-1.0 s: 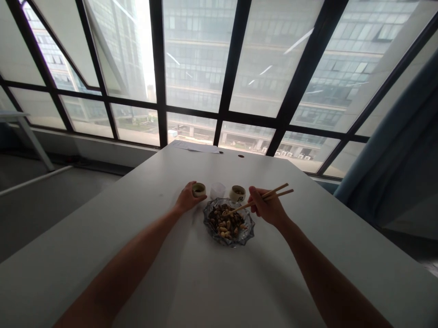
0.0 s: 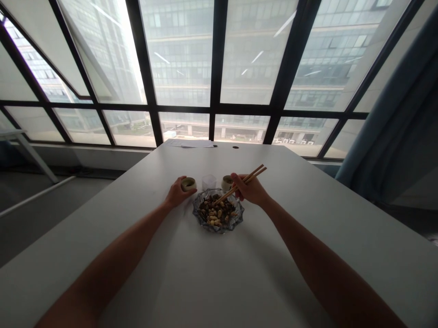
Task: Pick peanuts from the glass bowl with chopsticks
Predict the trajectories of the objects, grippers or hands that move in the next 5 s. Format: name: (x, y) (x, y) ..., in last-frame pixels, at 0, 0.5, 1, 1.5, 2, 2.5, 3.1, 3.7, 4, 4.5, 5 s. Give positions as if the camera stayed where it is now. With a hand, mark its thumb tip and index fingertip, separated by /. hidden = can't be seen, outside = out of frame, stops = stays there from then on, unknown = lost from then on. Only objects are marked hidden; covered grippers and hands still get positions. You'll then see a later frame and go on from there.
wooden chopsticks: (241, 184) (236, 188) (239, 186) (255, 183) (264, 205) (264, 198) (267, 197) (293, 186) (301, 183) (316, 183) (301, 180)
left hand: (196, 190)/(187, 178) (196, 190)/(187, 177) (196, 190)/(187, 177) (195, 190)/(187, 178) (211, 182)/(206, 169) (211, 183)/(216, 167) (219, 180)/(215, 166) (230, 191)/(240, 172) (236, 190)/(234, 170) (252, 189)/(260, 169) (254, 191)/(255, 171)
right hand: (231, 173)/(234, 189) (226, 176)/(230, 191) (224, 177)/(229, 192) (254, 169)/(251, 184) (261, 194)/(252, 204) (269, 186)/(258, 197) (271, 183)/(261, 197) (300, 174)/(287, 184) (310, 170)/(296, 181) (315, 169)/(299, 181) (297, 167)/(286, 179)

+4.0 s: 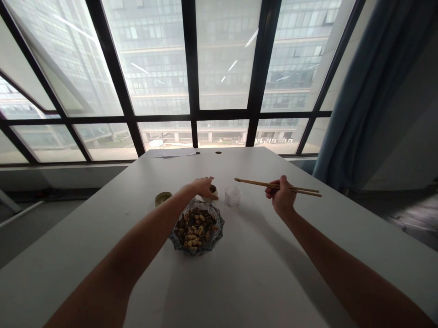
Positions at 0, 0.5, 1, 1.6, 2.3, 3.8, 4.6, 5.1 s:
wooden chopsticks: (278, 187) (289, 187) (276, 185) (232, 204) (240, 215) (244, 211) stops
left hand: (217, 200)/(216, 178) (233, 197)/(239, 175) (236, 198)/(235, 177) (171, 192)/(167, 185) (175, 202)/(163, 190) (174, 203)/(165, 194) (190, 196)/(189, 180) (187, 194)/(198, 178)
right hand: (284, 173)/(273, 185) (286, 173)/(274, 186) (270, 173)/(263, 184) (218, 196)/(223, 212) (233, 200)/(232, 215) (245, 194)/(241, 208) (243, 195)/(238, 210) (246, 198)/(240, 211)

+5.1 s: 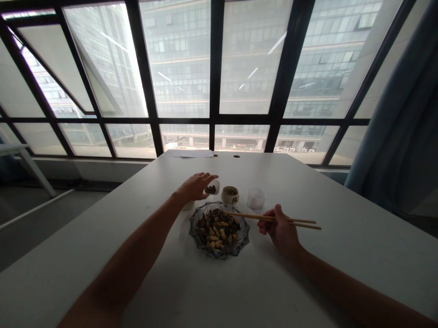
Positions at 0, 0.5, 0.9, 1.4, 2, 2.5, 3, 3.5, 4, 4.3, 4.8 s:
wooden chopsticks: (274, 220) (271, 220) (271, 221) (288, 205) (316, 195) (318, 199) (312, 195) (279, 214) (267, 219) (269, 230) (269, 229)
plain green ceramic cup: (188, 206) (188, 206) (188, 206) (188, 206) (188, 206) (188, 206) (188, 206) (188, 206) (187, 197) stops
translucent plastic cup: (212, 187) (209, 193) stops
left hand: (208, 194)/(219, 178) (209, 194)/(209, 178) (222, 193)/(220, 179) (232, 203)/(237, 180) (251, 199)/(247, 178) (253, 200)/(260, 174) (259, 203)/(257, 179) (192, 187)/(188, 179) (195, 201)/(184, 186) (195, 204)/(184, 188) (194, 205)/(184, 189)
right hand: (277, 204)/(266, 217) (275, 202)/(267, 218) (274, 204)/(264, 219) (296, 189)/(284, 203) (326, 179)/(311, 192) (323, 183)/(303, 196) (312, 182)/(297, 193) (269, 199)/(262, 212) (258, 207)/(253, 220) (259, 217)/(253, 230) (262, 216)/(254, 226)

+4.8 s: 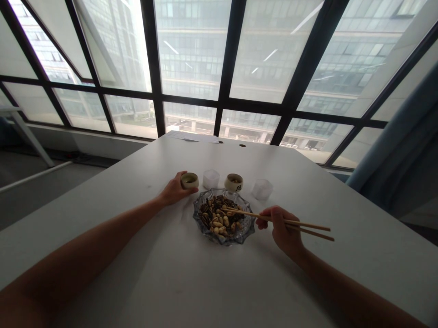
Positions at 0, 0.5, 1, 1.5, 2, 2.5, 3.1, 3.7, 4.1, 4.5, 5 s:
wooden chopsticks: (277, 220) (276, 217) (276, 224) (280, 223) (279, 225) (278, 225) (281, 223) (278, 212) (272, 208) (282, 209) (293, 198)
left hand: (197, 189)/(187, 172) (197, 193)/(189, 173) (196, 194)/(192, 173) (196, 194)/(192, 173) (197, 193)/(192, 172) (198, 192)/(193, 171) (198, 192)/(194, 172) (197, 190)/(188, 173) (204, 177)/(195, 162) (216, 180)/(219, 160) (220, 180)/(215, 162)
right hand: (272, 207)/(261, 217) (277, 204)/(263, 213) (264, 212)/(258, 221) (273, 209)/(261, 218) (265, 211)/(257, 223) (261, 210)/(257, 227) (266, 204)/(259, 218) (283, 196)/(268, 208) (277, 190)/(269, 205) (290, 194)/(272, 205) (305, 182)/(288, 194)

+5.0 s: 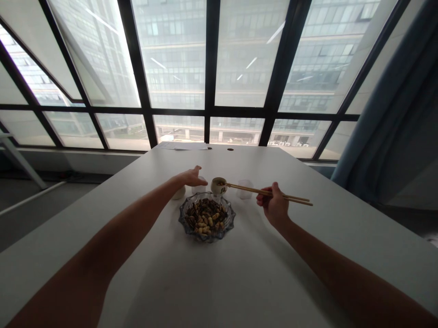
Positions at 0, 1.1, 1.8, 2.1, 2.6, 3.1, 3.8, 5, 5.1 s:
wooden chopsticks: (268, 193) (294, 187) (289, 187) (283, 188) (255, 211) (253, 206) (252, 204) (252, 205) (253, 208)
plain green ceramic cup: (179, 193) (179, 193) (179, 193) (179, 193) (179, 193) (179, 193) (174, 189) stops
left hand: (207, 184)/(202, 168) (248, 192)/(249, 171) (247, 192)/(247, 170) (222, 174)/(221, 163) (181, 180)/(178, 174) (184, 187)/(175, 177) (184, 197)/(178, 180) (184, 195)/(175, 178) (183, 194)/(173, 178)
right hand: (276, 178)/(264, 191) (301, 172)/(286, 185) (294, 173)/(278, 184) (287, 170)/(270, 186) (239, 200)/(239, 214) (241, 195)/(240, 209) (253, 187)/(248, 201) (257, 189)/(248, 203) (255, 195)/(244, 205)

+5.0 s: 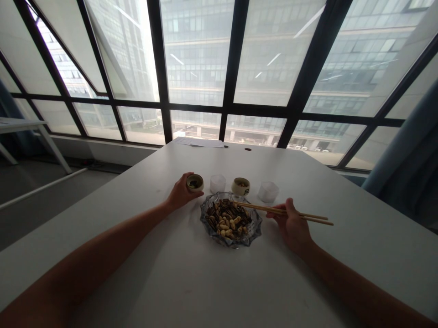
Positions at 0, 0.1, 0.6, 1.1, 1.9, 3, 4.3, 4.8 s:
wooden chopsticks: (282, 212) (285, 216) (280, 212) (283, 213) (323, 192) (336, 191) (285, 206) (280, 210)
left hand: (202, 193)/(194, 174) (202, 191)/(192, 175) (202, 185)/(192, 170) (220, 188)/(224, 170) (255, 190)/(249, 173) (269, 195)/(270, 172) (198, 191)/(188, 176) (197, 195)/(192, 177)
right hand: (290, 195)/(276, 209) (289, 201)/(273, 212) (287, 195)/(275, 209) (288, 198)/(273, 211) (337, 174)/(319, 188) (342, 175)/(318, 186) (283, 191)/(274, 205) (284, 196)/(273, 209)

